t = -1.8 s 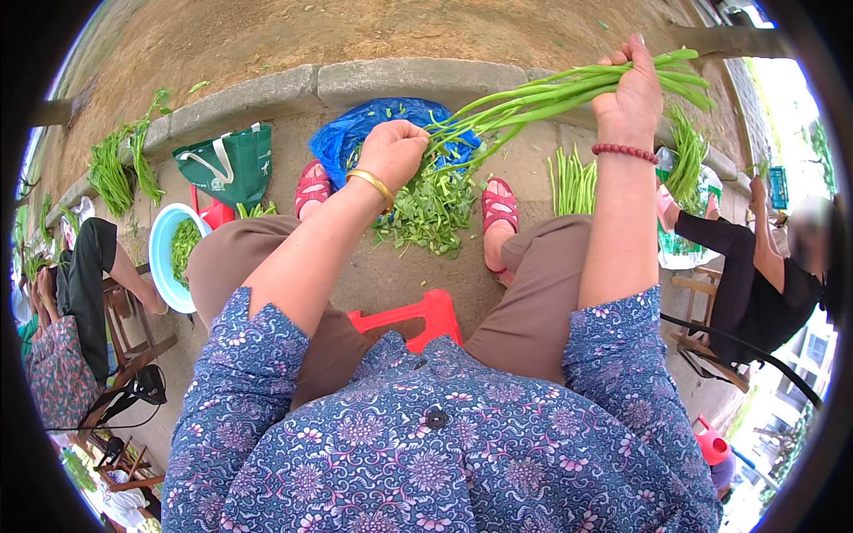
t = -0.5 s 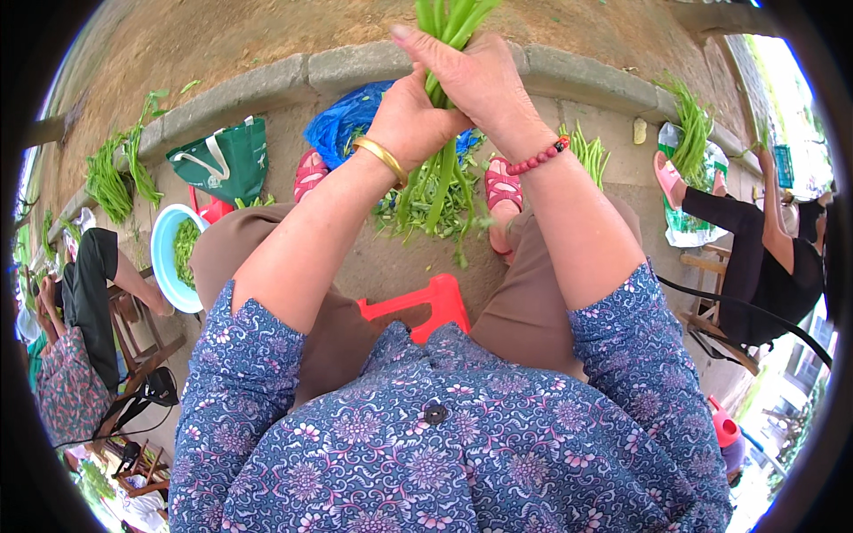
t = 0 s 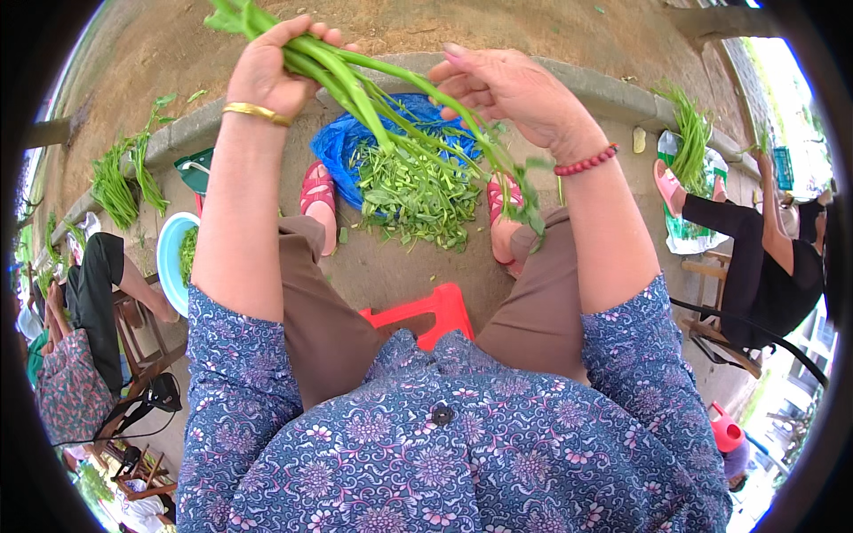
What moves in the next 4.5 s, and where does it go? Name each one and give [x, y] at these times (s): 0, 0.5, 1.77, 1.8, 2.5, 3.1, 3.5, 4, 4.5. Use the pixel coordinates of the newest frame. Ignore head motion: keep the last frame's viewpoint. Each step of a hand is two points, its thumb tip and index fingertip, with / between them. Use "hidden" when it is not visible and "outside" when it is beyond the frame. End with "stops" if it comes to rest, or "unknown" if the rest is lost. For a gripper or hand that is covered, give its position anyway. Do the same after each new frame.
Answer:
bunch of long green water spinach stems: [340, 73] [324, 84] [487, 122] [492, 113] [540, 102] [551, 97] [557, 97] [540, 96] [537, 97]
left hand: [304, 20]/[310, 26] [295, 25]/[299, 31] [475, 87]/[503, 130] [468, 89]/[497, 132] [433, 227]/[457, 237] [460, 243]/[458, 228] [460, 249]/[458, 236] [481, 228]/[482, 225] [470, 220]/[467, 221]
right hand: [452, 49]/[434, 81] [455, 122]/[452, 158] [495, 11]/[490, 22] [502, 11]/[499, 21] [590, 10]/[589, 24] [595, 7]/[597, 20] [599, 7]/[600, 20] [582, 2]/[586, 16] [570, 0]/[575, 14]

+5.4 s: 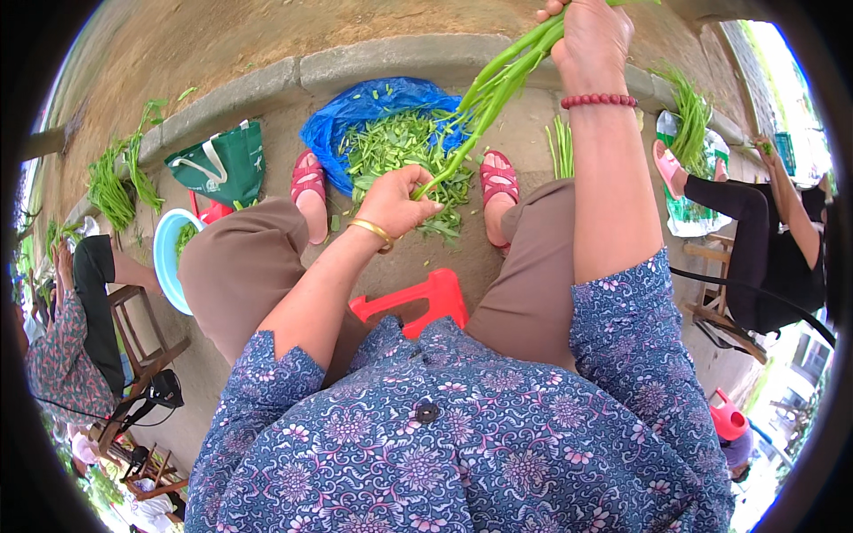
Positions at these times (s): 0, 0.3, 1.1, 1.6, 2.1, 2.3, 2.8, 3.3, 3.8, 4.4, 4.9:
bunch of long green water spinach stems: [510, 73] [545, 74] [550, 74] [553, 77] [568, 74] [569, 74] [567, 62] [565, 61] [567, 62] [525, 71] [421, 102]
left hand: [437, 206]/[432, 193] [442, 199]/[445, 182] [417, 163]/[447, 178] [414, 170]/[423, 176] [406, 186]/[409, 188] [410, 195]/[413, 201] [382, 186]/[385, 189] [439, 191]/[435, 176] [439, 205]/[432, 208] [409, 153]/[390, 130] [421, 117]/[431, 83]
right hand: outside outside outside outside outside/[639, 11] outside/[640, 12] outside/[646, 8] outside/[636, 3] outside/[637, 4] outside [367, 63]/[370, 75]

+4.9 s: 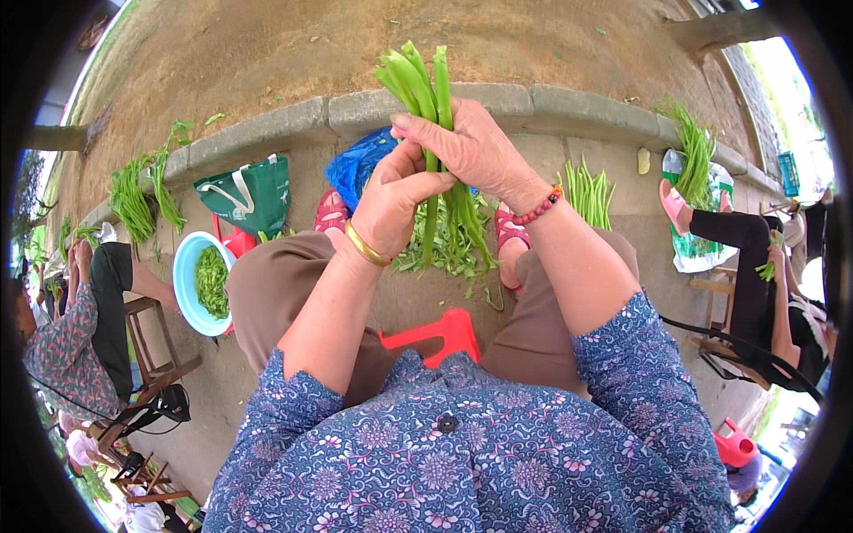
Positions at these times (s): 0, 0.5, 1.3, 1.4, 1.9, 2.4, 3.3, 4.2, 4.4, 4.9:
bunch of long green water spinach stems: [446, 160] [439, 171] [150, 233] [171, 262] [271, 289] [274, 277] stops
left hand: [446, 174]/[455, 142] [454, 173]/[462, 170] [165, 233]/[163, 230] [189, 258]/[183, 252] [277, 293]/[262, 287] [270, 275]/[277, 273] [418, 261]/[429, 238] [433, 259]/[437, 232] stops
right hand: [402, 124]/[402, 132] [406, 134]/[401, 147] [480, 59]/[462, 91] [477, 62]/[459, 93] [465, 77]/[452, 111] [475, 42]/[456, 69] [610, 193]/[606, 195] [562, 219]/[574, 220] [559, 220]/[568, 219] [556, 219]/[561, 220]

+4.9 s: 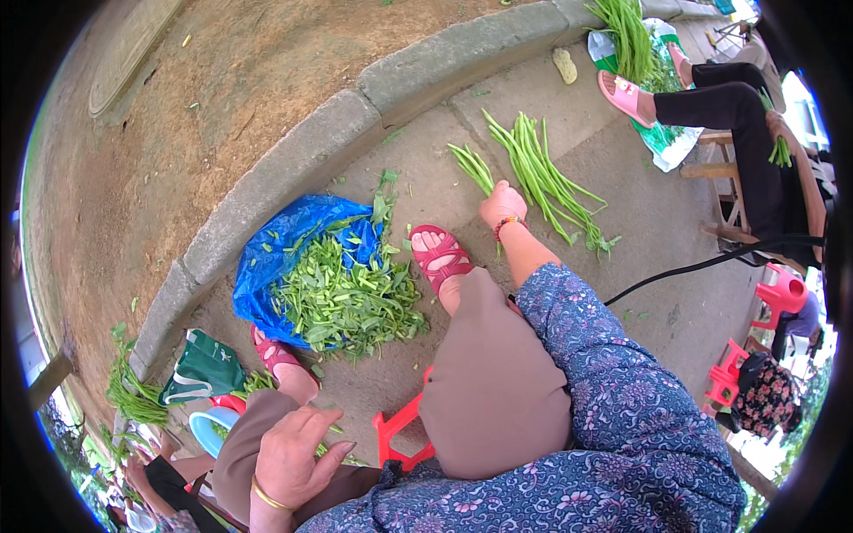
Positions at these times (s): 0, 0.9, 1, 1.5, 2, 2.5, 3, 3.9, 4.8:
small bunch of green water spinach stems: [490, 189] [510, 181] [509, 180] [494, 185] [374, 163] [217, 457] [212, 420] [211, 428] [250, 408]
right hand: [492, 199]/[499, 194] [509, 191]/[517, 186] [507, 192]/[515, 188] [490, 191]/[496, 192] [367, 163]/[354, 160] [209, 461]/[210, 443] [215, 438]/[226, 429] [184, 401]/[209, 416] [167, 354]/[193, 349]

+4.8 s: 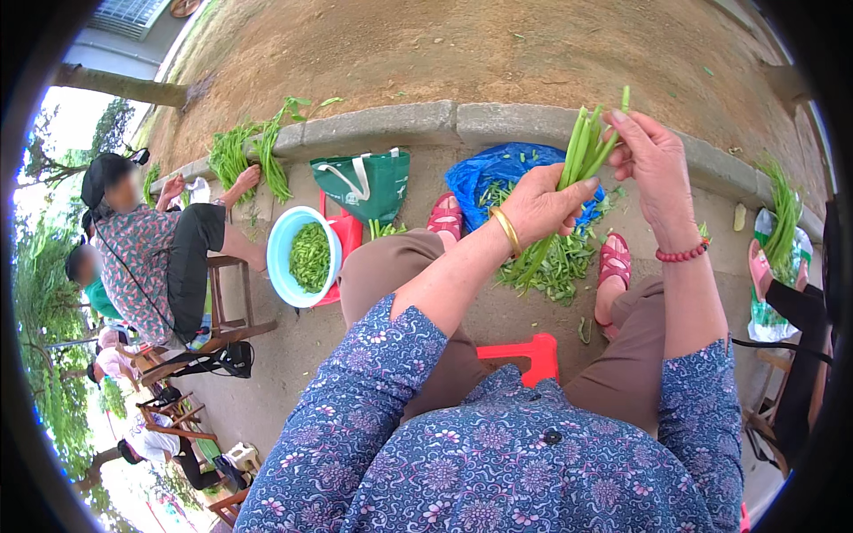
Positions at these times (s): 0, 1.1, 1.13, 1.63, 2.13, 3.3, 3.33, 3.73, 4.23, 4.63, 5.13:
small bunch of green water spinach stems: [569, 187] [577, 187] [577, 188] [615, 152] [608, 166] [613, 168] [613, 168] [611, 170] [609, 174] [611, 166] [628, 159]
left hand: [595, 183]/[588, 199] [588, 188]/[598, 204] [587, 189]/[597, 204] [553, 179]/[553, 183] [571, 172]/[574, 178] [538, 164]/[539, 165] [536, 161]/[537, 161] [565, 176]/[561, 178] [564, 185]/[555, 190] [563, 170]/[557, 177] [554, 182]/[550, 184]
right hand: [614, 112]/[605, 127] [574, 153]/[545, 163] [575, 149]/[547, 161] [641, 101]/[614, 107] [620, 112]/[592, 118] [595, 136]/[589, 150] [595, 135]/[589, 150] [593, 140]/[585, 155] [583, 153]/[584, 166] [591, 133]/[591, 151] [613, 117]/[610, 138]

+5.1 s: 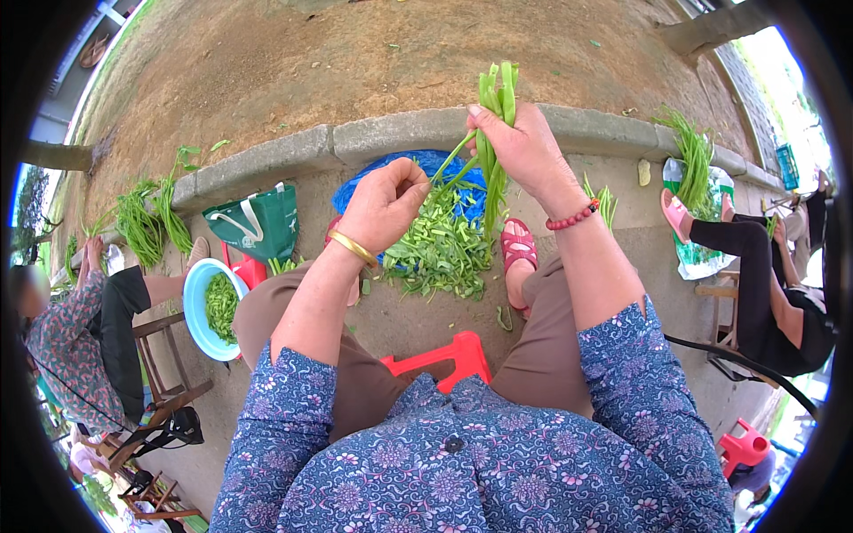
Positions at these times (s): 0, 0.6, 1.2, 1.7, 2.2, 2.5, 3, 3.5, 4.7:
small bunch of green water spinach stems: [496, 147] [493, 144] [484, 145] [509, 136] [477, 143] [447, 154] [438, 201] [422, 194] [419, 204]
left hand: [423, 188]/[420, 190] [426, 187]/[419, 197] [423, 174]/[422, 169] [405, 169]/[406, 176] [411, 153]/[408, 144] [457, 183]/[446, 147] [459, 198]/[462, 195] [441, 168]/[458, 182] [427, 162]/[452, 176]
right hand: [471, 110]/[473, 130] [497, 94]/[488, 110] [470, 103]/[467, 121] [514, 84]/[501, 99] [467, 102]/[456, 119] [430, 124]/[417, 132] [415, 155]/[408, 176] [450, 122]/[437, 134] [448, 132]/[441, 137]

